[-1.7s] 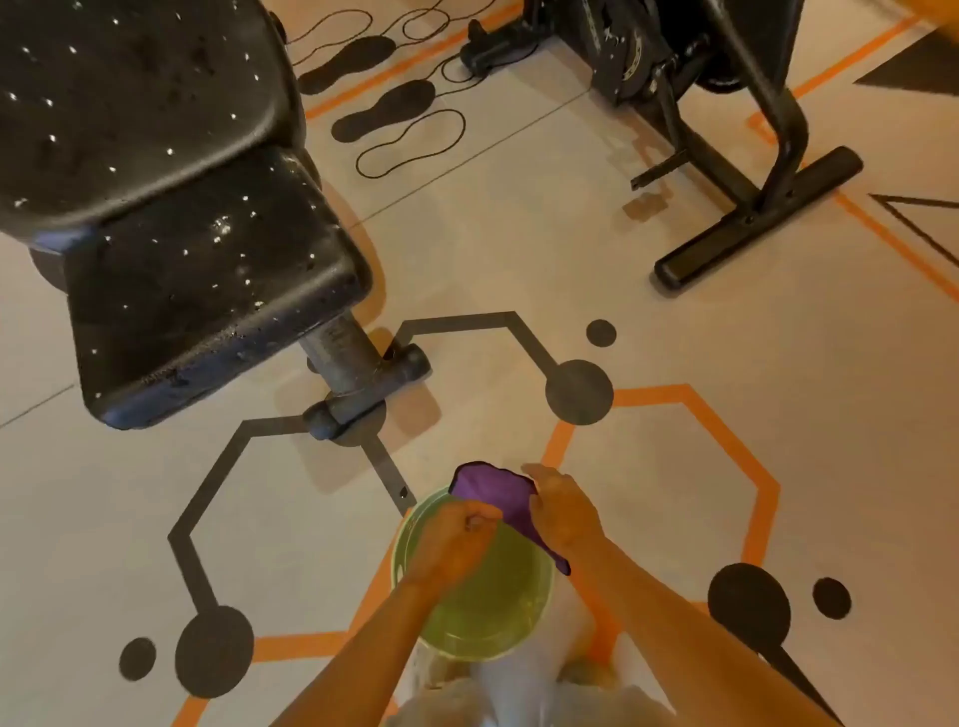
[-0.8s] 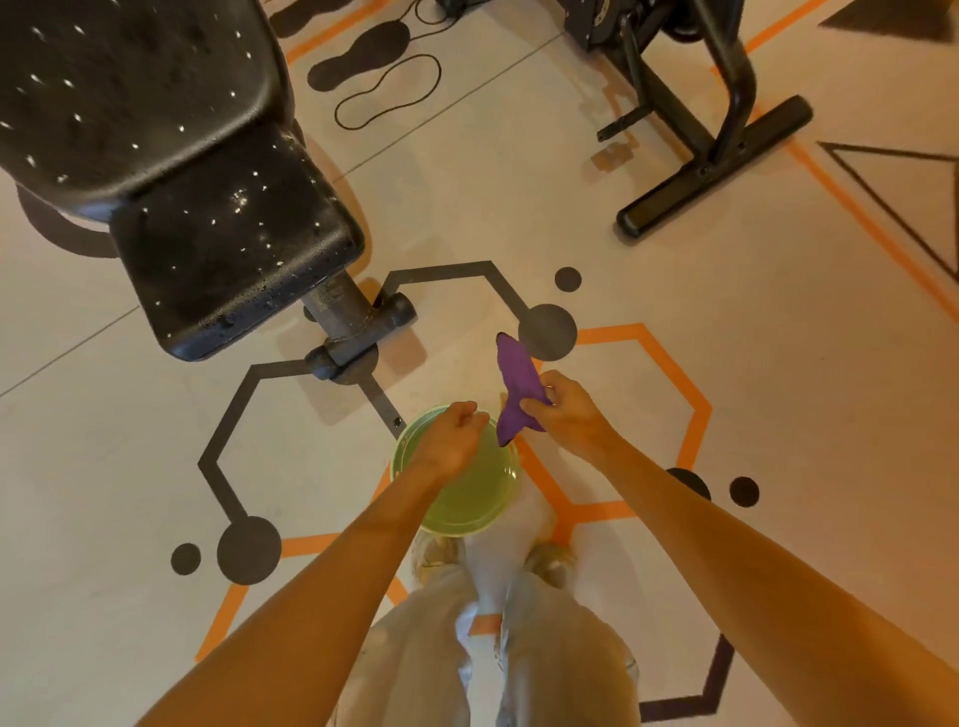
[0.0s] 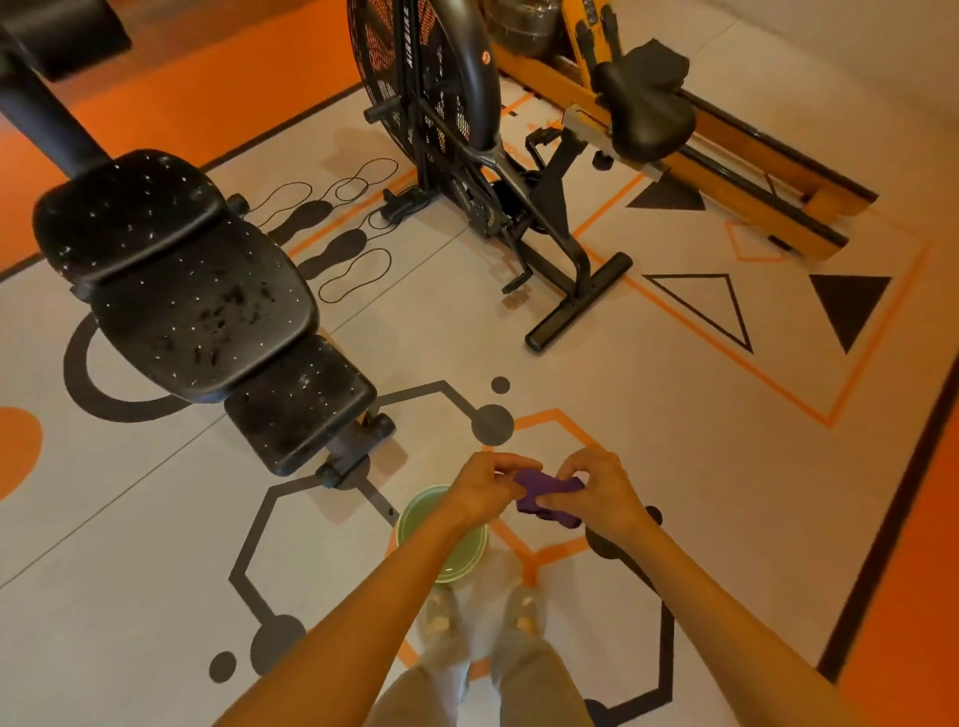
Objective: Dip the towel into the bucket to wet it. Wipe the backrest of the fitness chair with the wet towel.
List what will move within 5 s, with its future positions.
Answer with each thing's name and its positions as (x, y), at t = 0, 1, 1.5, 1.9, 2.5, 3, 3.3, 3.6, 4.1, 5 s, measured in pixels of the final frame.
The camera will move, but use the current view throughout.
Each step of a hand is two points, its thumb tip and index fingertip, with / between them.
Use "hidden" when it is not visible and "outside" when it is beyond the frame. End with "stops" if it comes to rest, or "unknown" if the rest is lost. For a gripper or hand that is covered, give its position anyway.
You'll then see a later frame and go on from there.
purple towel: (547, 495) (708, 487) (663, 394) (603, 296) (441, 157) (283, 124) (197, 111) (156, 122) (141, 156) (128, 152)
left hand: (516, 493)/(536, 470) (473, 624)/(475, 622) (451, 461)/(457, 462) (417, 324)/(423, 326) (357, 301)/(362, 302) (216, 198)/(223, 203) (170, 165)/(176, 168) (141, 156)/(146, 160) (122, 173)/(116, 173) (126, 193)/(112, 190)
right hand: (536, 495)/(555, 481) (703, 488)/(706, 469) (665, 390)/(670, 387) (608, 291)/(607, 290) (440, 151)/(441, 154) (283, 114)/(281, 121) (194, 99)/(188, 101) (155, 110)/(145, 113) (140, 146)/(128, 145) (126, 160)/(117, 148)

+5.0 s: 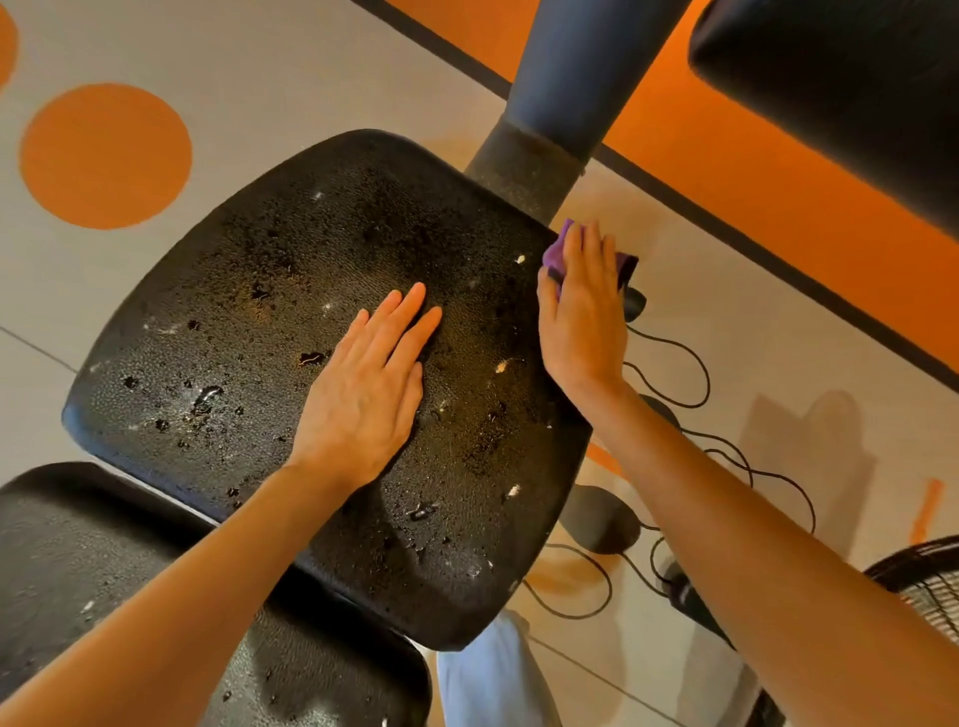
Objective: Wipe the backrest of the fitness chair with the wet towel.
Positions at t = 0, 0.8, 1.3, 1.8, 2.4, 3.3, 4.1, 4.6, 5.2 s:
purple towel: (575, 261) (548, 247) (496, 281) (460, 286) (434, 223) (512, 222) (428, 158) (405, 299) (456, 279)
left hand: (417, 364)/(428, 307) (417, 365)/(430, 307) (319, 315)/(318, 253) (307, 312)/(302, 252) (307, 313)/(303, 253) (267, 322)/(254, 261) stops
right hand: (548, 273)/(581, 228) (518, 261)/(555, 215) (461, 321)/(491, 259) (441, 323)/(453, 259) (406, 265)/(431, 197) (493, 227)/(518, 185) (397, 158)/(424, 121) (377, 347)/(410, 268) (433, 297)/(458, 235)

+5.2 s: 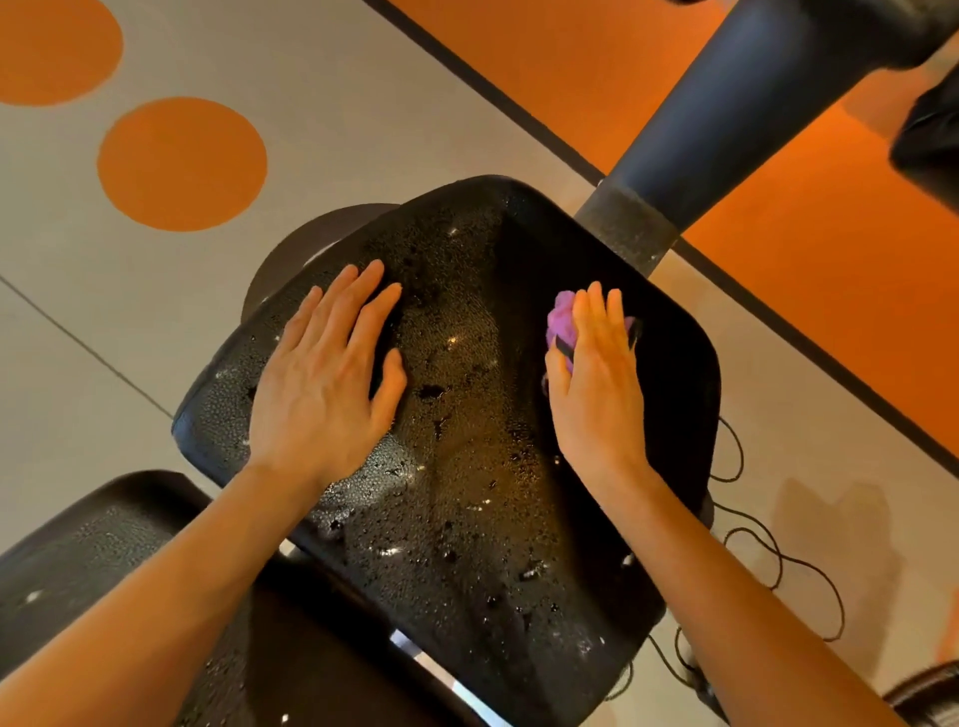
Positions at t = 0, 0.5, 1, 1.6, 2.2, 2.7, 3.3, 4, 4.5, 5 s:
purple towel: (577, 330) (587, 375) (597, 288) (447, 205) (408, 206) (327, 239) (469, 303) (443, 356) (451, 434) (438, 407)
left hand: (396, 347)/(386, 285) (395, 348)/(385, 287) (399, 347)/(390, 282) (343, 365)/(319, 289) (340, 364)/(311, 288) (342, 361)/(300, 277) (344, 421)/(289, 344) stops
right hand: (551, 345)/(584, 287) (571, 413)/(572, 339) (590, 300)/(600, 246) (452, 236)/(448, 172) (395, 212)/(387, 189) (340, 271)/(312, 234) (465, 335)/(459, 274) (438, 403)/(427, 342) (437, 485)/(415, 426) (437, 452)/(410, 398)

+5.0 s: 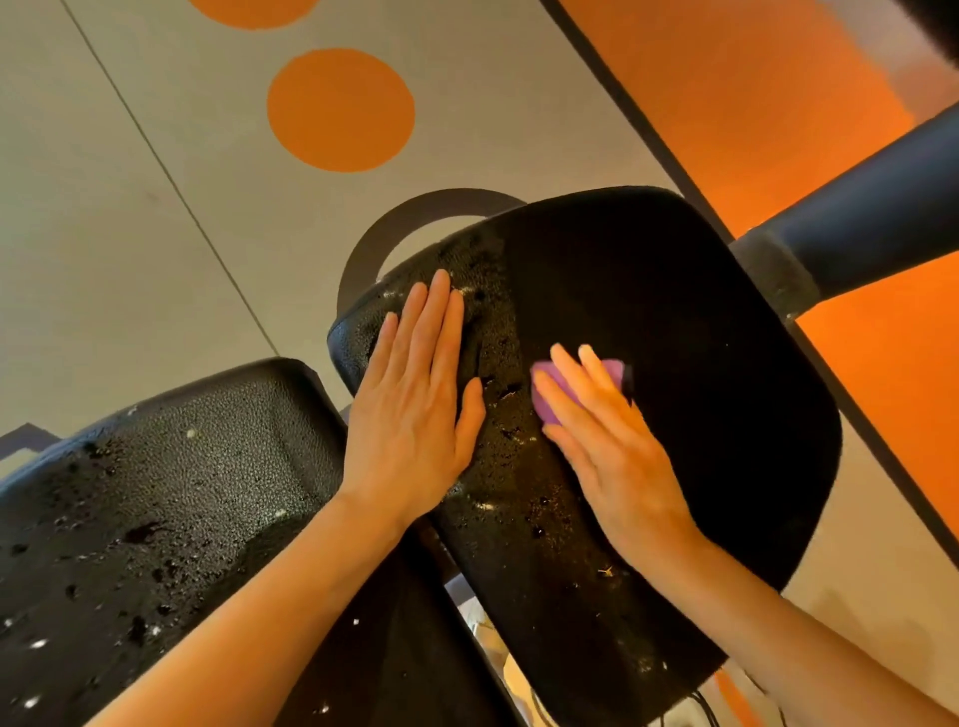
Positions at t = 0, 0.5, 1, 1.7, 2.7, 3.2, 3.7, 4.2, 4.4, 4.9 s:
purple towel: (569, 388) (581, 232) (422, 264) (519, 429) (405, 292) (381, 340) (460, 493) (449, 479) (406, 419) (485, 539)
left hand: (478, 372)/(453, 291) (380, 428)/(355, 332) (377, 426)/(352, 332) (372, 425)/(351, 330) (335, 474)/(299, 387) (335, 474)/(295, 386) (333, 476)/(295, 385) (329, 479)/(292, 385) (330, 479)/(294, 390) (330, 478)/(301, 390)
right hand: (558, 429)/(542, 372) (558, 236)/(575, 197) (408, 303)/(397, 248) (507, 480)/(489, 414) (389, 323)/(384, 268) (372, 392)/(353, 330) (460, 550)/(423, 495) (447, 542)/(408, 498) (400, 480)/(372, 429) (493, 596)/(458, 534)

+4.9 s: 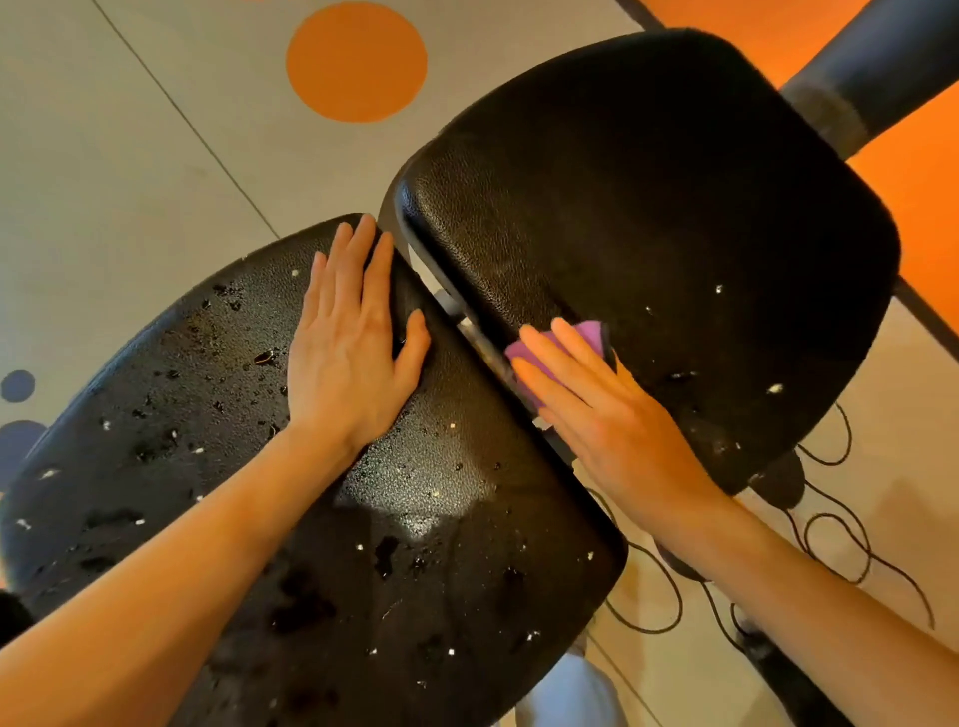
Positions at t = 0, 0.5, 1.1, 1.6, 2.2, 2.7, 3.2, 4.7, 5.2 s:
purple towel: (557, 357) (665, 432) (628, 301) (655, 267) (745, 393) (761, 273) (766, 196) (774, 401) (764, 408)
left hand: (415, 308)/(381, 230) (558, 400)/(523, 316) (567, 403)/(526, 314) (614, 409)/(589, 326) (616, 410)/(588, 332) (615, 411)/(590, 334) (617, 405)/(590, 329) (630, 445)/(632, 373) (629, 451)/(638, 382)
right hand: (570, 406)/(532, 355) (652, 477)/(637, 410) (613, 331)/(601, 279) (636, 303)/(638, 250) (708, 435)/(716, 362) (740, 289)/(744, 248) (743, 197)/(759, 161) (752, 428)/(761, 373) (719, 431)/(757, 384)

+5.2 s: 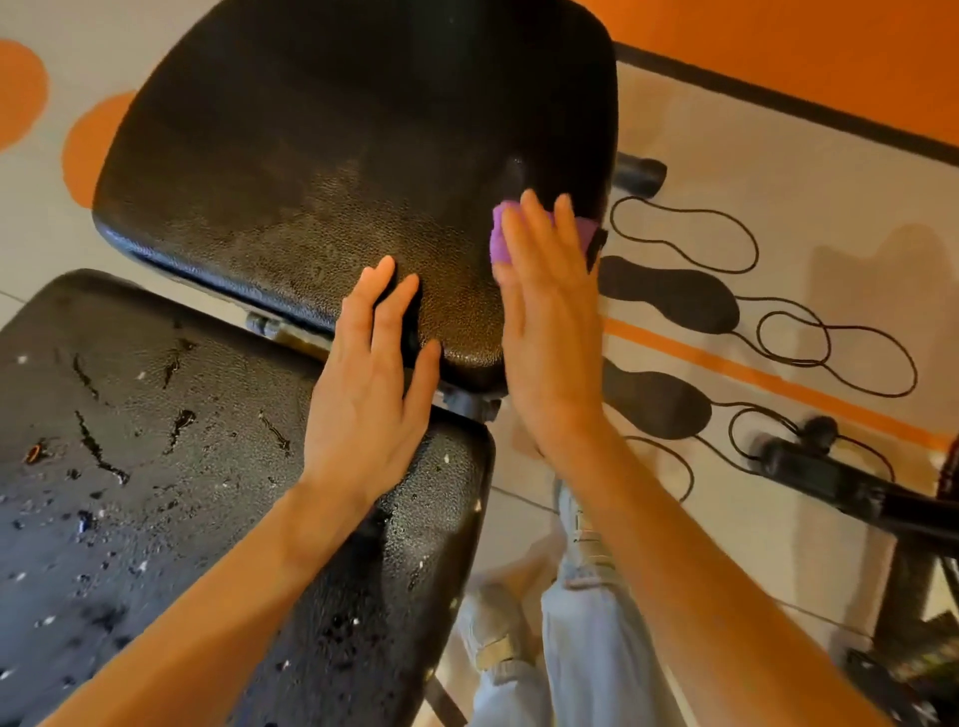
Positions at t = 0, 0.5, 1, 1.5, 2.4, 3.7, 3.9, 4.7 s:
purple towel: (532, 235) (505, 365) (584, 277) (616, 226) (609, 206) (619, 86) (648, 77) (612, 36)
left hand: (432, 343)/(410, 278) (479, 343)/(472, 275) (511, 338)/(544, 289) (501, 341)/(523, 283) (580, 190)/(600, 144) (565, 88)/(567, 47) stops
right hand: (509, 280)/(515, 218) (481, 395)/(527, 335) (580, 290)/(596, 248) (610, 236)/(620, 203) (596, 230)/(616, 190) (630, 76)/(611, 63) (636, 102)/(666, 48) (608, 43)/(607, 21)

